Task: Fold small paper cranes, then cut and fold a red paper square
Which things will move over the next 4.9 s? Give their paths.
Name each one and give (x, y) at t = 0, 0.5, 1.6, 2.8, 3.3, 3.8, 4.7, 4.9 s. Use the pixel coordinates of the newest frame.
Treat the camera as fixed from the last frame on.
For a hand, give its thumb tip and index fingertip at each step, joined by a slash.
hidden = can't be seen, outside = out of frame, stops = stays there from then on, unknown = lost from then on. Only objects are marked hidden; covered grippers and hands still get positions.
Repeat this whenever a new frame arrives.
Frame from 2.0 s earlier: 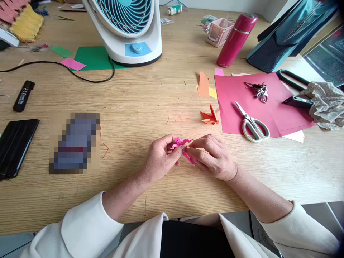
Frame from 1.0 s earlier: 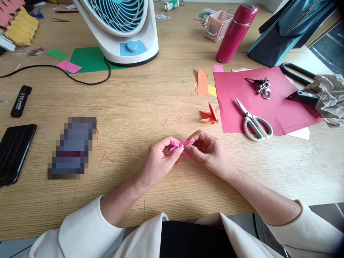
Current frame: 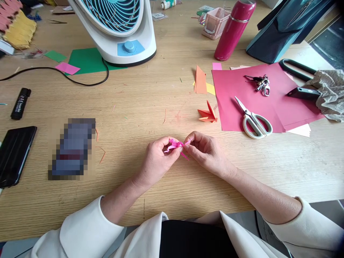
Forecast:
pink paper crane: (178, 145) (178, 145) (181, 145) (189, 145) (191, 146) (190, 144) (187, 145) (186, 144)
left hand: (183, 147)/(181, 151) (185, 148)/(180, 151) (183, 150)/(180, 146) (180, 153)/(189, 155) (183, 156)/(192, 158) (183, 150)/(183, 154) (179, 149)/(182, 148) (181, 150)/(182, 147)

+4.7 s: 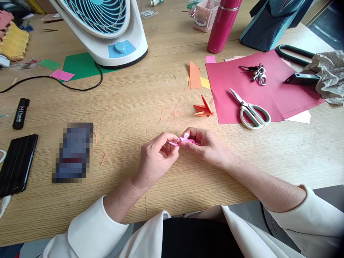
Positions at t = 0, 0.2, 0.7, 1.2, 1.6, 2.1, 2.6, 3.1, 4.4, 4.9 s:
pink paper crane: (183, 141) (182, 140) (182, 139) (182, 141) (179, 139) (178, 140) (181, 140) (178, 141) (176, 145) (180, 149)
left hand: (175, 146)/(178, 144) (177, 146)/(178, 143) (180, 144)/(176, 139) (179, 146)/(178, 149) (178, 143)/(173, 149) (179, 146)/(177, 149) (178, 147)/(175, 146) (179, 146)/(176, 150) (181, 148)/(172, 149) (184, 147)/(172, 151)
right hand: (177, 146)/(185, 144) (176, 147)/(184, 144) (177, 147)/(184, 146) (178, 149)/(182, 147) (182, 142)/(182, 143) (179, 148)/(182, 145) (179, 145)/(183, 146) (178, 148)/(182, 148) (181, 151)/(180, 150) (177, 154)/(182, 153)

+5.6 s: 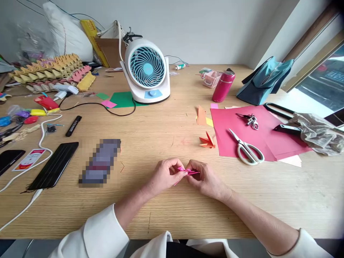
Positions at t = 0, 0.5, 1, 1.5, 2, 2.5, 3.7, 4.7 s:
pink paper crane: (188, 172) (185, 171) (180, 169) (172, 173) (169, 171) (166, 161) (189, 150) (189, 150)
left hand: (189, 171)/(181, 174) (188, 169)/(180, 172) (181, 168)/(176, 172) (172, 172)/(169, 176) (170, 167)/(167, 172) (167, 158)/(163, 161) (190, 147)/(185, 152) (188, 151)/(186, 150)
right hand: (187, 176)/(189, 178) (184, 174)/(186, 171) (199, 156)/(195, 162) (194, 154)/(196, 159) (193, 155)/(195, 160) (186, 163)/(188, 167) (187, 150)/(190, 154) (188, 153)/(192, 156)

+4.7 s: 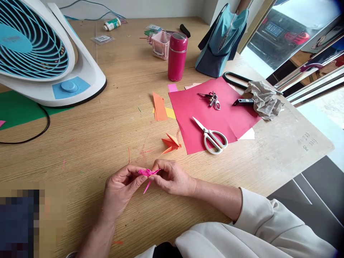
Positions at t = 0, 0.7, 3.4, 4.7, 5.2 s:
pink paper crane: (148, 174) (150, 172) (125, 149) (100, 150) (100, 150)
left hand: (147, 176)/(145, 174) (147, 174)/(146, 178) (131, 165)/(131, 147) unknown
right hand: (148, 180)/(154, 180) (147, 180)/(157, 177) outside (176, 148)/(176, 152) (171, 143)/(173, 142)

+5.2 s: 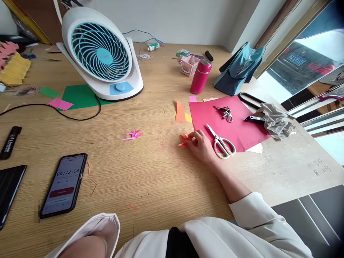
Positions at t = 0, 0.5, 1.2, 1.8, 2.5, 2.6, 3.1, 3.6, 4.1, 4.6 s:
orange paper crane: (185, 140) (179, 138) (167, 151) (169, 153) (166, 157) (166, 156) (164, 158) (167, 156) stops
right hand: (186, 140)/(188, 139) (180, 137)/(181, 142) (170, 149)/(174, 147) (170, 152)/(169, 151) (164, 158)/(169, 159) (163, 158)/(169, 162) (164, 162)/(168, 163) (165, 157)/(169, 161) (168, 153)/(170, 153) (168, 157)/(169, 154)

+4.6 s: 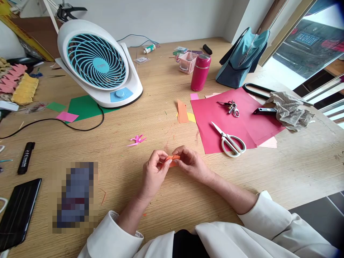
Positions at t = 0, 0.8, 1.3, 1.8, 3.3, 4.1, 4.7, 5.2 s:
orange paper crane: (173, 159) (175, 170) (176, 168) (176, 166) (177, 166) (174, 167) stops
left hand: (170, 159)/(168, 159) (172, 169)/(175, 171) (172, 175)/(177, 173) (172, 177)/(179, 169) (174, 165)/(176, 167) (177, 166)/(177, 169) (177, 171)/(178, 165) (176, 171)/(179, 169)
right hand: (174, 161)/(174, 158) (175, 167)/(177, 168) (183, 170)/(180, 171) (185, 168)/(182, 170) (179, 167)/(178, 164) (180, 167)/(180, 164) (181, 167)/(179, 170) (182, 169)/(178, 172)

